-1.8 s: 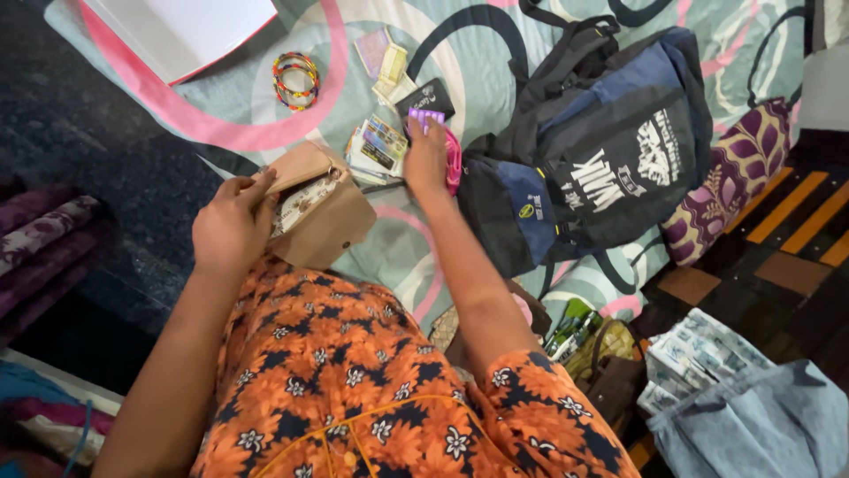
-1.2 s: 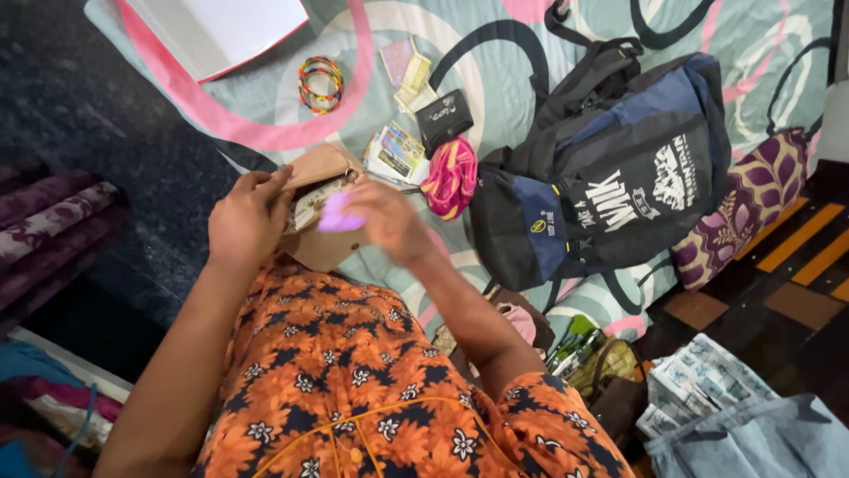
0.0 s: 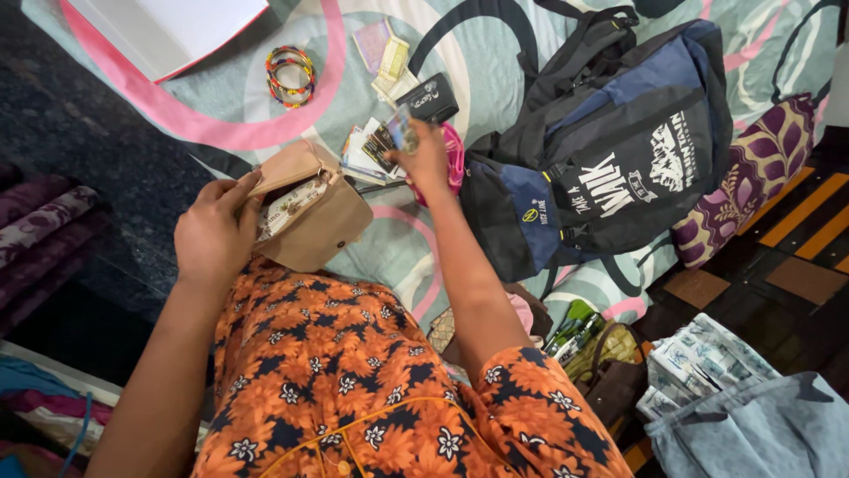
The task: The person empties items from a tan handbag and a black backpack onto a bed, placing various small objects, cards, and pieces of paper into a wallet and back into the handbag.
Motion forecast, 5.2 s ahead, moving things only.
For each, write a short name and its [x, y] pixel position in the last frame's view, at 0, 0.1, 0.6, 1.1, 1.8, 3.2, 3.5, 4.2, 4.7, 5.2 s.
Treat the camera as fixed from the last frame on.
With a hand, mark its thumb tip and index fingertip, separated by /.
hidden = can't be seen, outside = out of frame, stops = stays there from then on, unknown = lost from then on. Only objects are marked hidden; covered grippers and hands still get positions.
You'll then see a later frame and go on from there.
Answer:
multicolored picture card: [402, 130] [422, 113] [445, 85] [445, 85] [445, 85] [445, 85] [445, 85] [445, 85] hidden hidden
black card with gold text: [379, 146] [379, 146] [382, 143] [391, 161] hidden hidden [435, 137] stops
white card with red text: hidden hidden hidden hidden [384, 143] [455, 109] [442, 118] stops
folded white paper: hidden hidden hidden hidden hidden [381, 148] [377, 148] [426, 123] [443, 108] [448, 107]
right hand: [384, 159]/[407, 120] [393, 148]/[424, 112] [377, 169]/[397, 122] [397, 161]/[404, 147] [437, 150]/[427, 129] [430, 135]/[429, 104] [387, 174]/[393, 139] [437, 127]/[435, 114] [457, 108]/[457, 99] [459, 110]/[463, 105]

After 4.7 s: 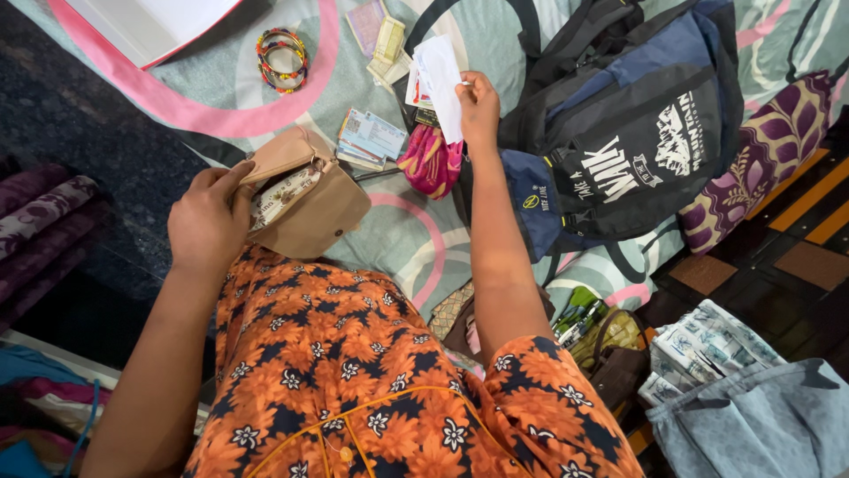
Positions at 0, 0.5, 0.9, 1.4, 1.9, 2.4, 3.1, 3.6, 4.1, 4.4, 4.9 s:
pale blue ID card: [381, 135] [381, 135] [381, 135] [376, 129] [377, 129] [375, 137] [369, 144] [268, 200] hidden hidden hidden
pale blue ID card: hidden hidden hidden hidden hidden [352, 138] [352, 138] [352, 138] [359, 132] [371, 135] [425, 88]
right hand: [456, 87]/[456, 78] [459, 89]/[462, 84] [465, 84]/[472, 71] [380, 151]/[385, 108] [378, 138]/[390, 119] [382, 139]/[384, 131] [366, 151]/[365, 139] [291, 202]/[277, 191] [366, 155]/[376, 121] [384, 137]/[392, 132] [356, 158]/[367, 125]

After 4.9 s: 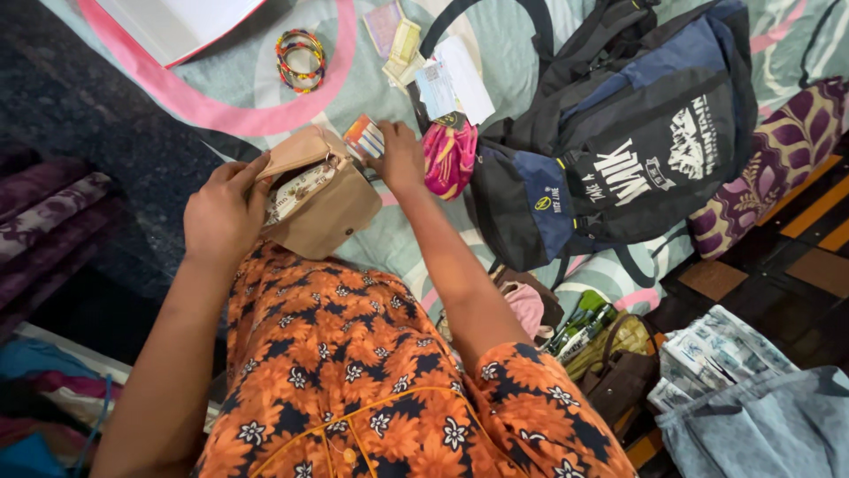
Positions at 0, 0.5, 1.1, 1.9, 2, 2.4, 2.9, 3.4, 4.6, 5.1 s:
tan handbag: [318, 194] [318, 193] [317, 191] [315, 193] [314, 193] [313, 194] [314, 193] [313, 193] [293, 202] [301, 199]
orange striped card: [365, 137] [413, 125] [393, 121] [417, 117] [422, 115] [433, 116] [398, 117] [392, 119] [282, 179] [423, 106]
light blue and white card: hidden [376, 139] [370, 133] [398, 120] [403, 124] [412, 117] [395, 122] [377, 128] [276, 197] hidden
right hand: [367, 157]/[378, 125] [416, 131]/[420, 123] [374, 153]/[387, 125] [410, 129]/[415, 125] [411, 128]/[418, 124] [422, 118]/[427, 117] [395, 132]/[405, 129] [380, 151]/[388, 123] [297, 197]/[284, 189] [423, 121]/[440, 92]

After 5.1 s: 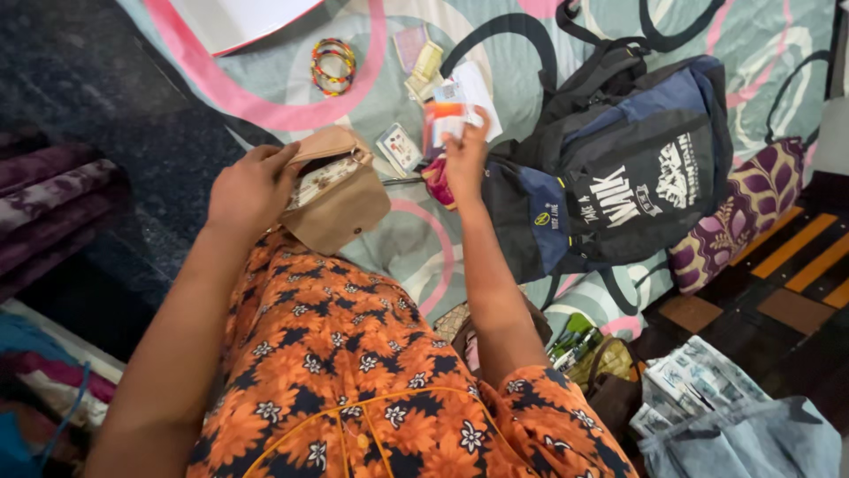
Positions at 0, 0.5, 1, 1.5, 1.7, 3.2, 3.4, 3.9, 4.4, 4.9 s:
tan handbag: [332, 190] [343, 190] stops
folded white paper: [478, 96] [478, 96] [478, 96] [478, 96] [478, 96] [511, 75] stops
orange striped card: [446, 123] [400, 139] [460, 132] [462, 107] [468, 106] [505, 70] stops
white patterned card: [399, 147] [395, 149] [459, 129] [457, 106] hidden hidden hidden hidden hidden hidden
small black wallet: [438, 123] [438, 123] [438, 123] [438, 123] [438, 123] [438, 123] [472, 108] [464, 136] [428, 161] [428, 161]
cream paper receipt: [421, 88] [421, 88] [421, 88] [421, 88] [421, 88] [421, 88] [421, 88] [421, 88] [421, 88] [466, 111]
right hand: [446, 136]/[464, 112] [400, 165]/[413, 129] [459, 145]/[462, 135] [455, 123]/[494, 88] [438, 129]/[492, 87] [496, 113]/[518, 106] [464, 117]/[471, 136] [461, 149]/[460, 149] [442, 126]/[465, 111] [461, 118]/[464, 115]

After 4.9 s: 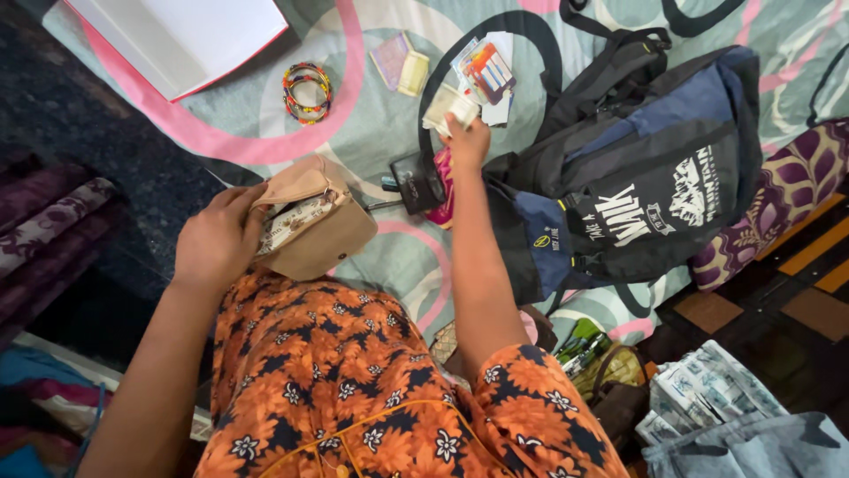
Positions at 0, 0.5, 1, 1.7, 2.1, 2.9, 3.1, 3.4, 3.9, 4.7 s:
tan handbag: [312, 218] [312, 217] [314, 215] [313, 209] [309, 210] [269, 222] [272, 225] [277, 223] [275, 223] [284, 227]
cream paper receipt: [450, 110] [467, 108] [332, 54] stops
folded yellow banknote: [414, 73] [414, 73] [414, 73] [445, 69] [422, 53] [322, 203] [281, 265] [284, 267] [287, 266] [277, 281]
left hand: [261, 209]/[263, 186] [261, 210]/[263, 186] [266, 209]/[270, 186] [274, 216]/[278, 193] [277, 223]/[277, 196] [274, 273]/[278, 242] [276, 230]/[283, 205] [283, 221]/[287, 216] [242, 271]/[235, 261] [284, 228]/[281, 214]
right hand: [447, 114]/[451, 110] [460, 113]/[476, 87] [457, 92]/[449, 90] [444, 63]/[436, 74] [417, 55]/[423, 59] [348, 226]/[340, 195] [321, 225]/[297, 210] [331, 226]/[315, 219] [330, 231]/[318, 224] [328, 243]/[300, 228]

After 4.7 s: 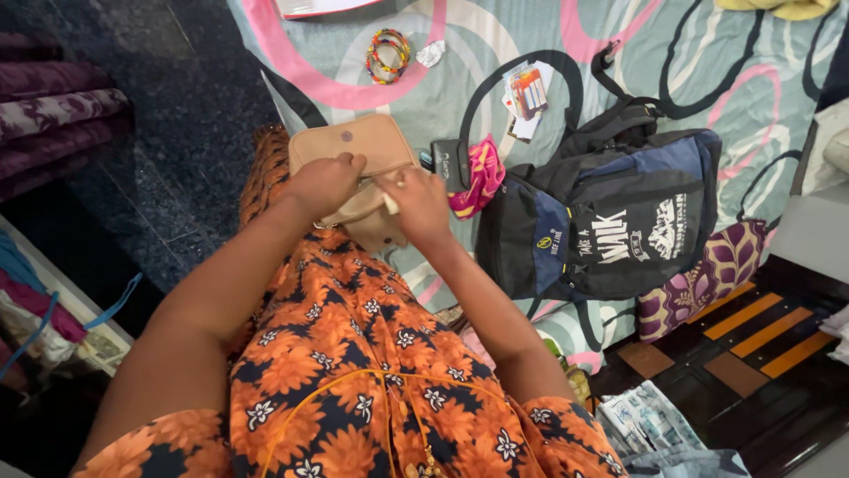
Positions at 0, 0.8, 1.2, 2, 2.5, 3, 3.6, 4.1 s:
tan handbag: [358, 181] [359, 171] [357, 168] [357, 155] [358, 152] [355, 188] [359, 183] [363, 181]
folded yellow banknote: [390, 203] [390, 168] [364, 173] hidden hidden hidden hidden hidden
folded lilac banknote: hidden [376, 192] [371, 175] hidden hidden hidden hidden hidden
left hand: [353, 183]/[353, 171] [357, 151]/[349, 139] [363, 156]/[352, 143] [358, 156]/[337, 132] [326, 160]/[326, 164] [296, 176]/[313, 187] [317, 183]/[321, 185] [333, 172]/[299, 146]
right hand: [397, 202]/[379, 182] [375, 170]/[363, 167] [375, 175]/[367, 173] [353, 165]/[347, 161] [379, 168]/[376, 151] [329, 204]/[341, 197] [333, 185]/[330, 181] [407, 128]/[414, 114]

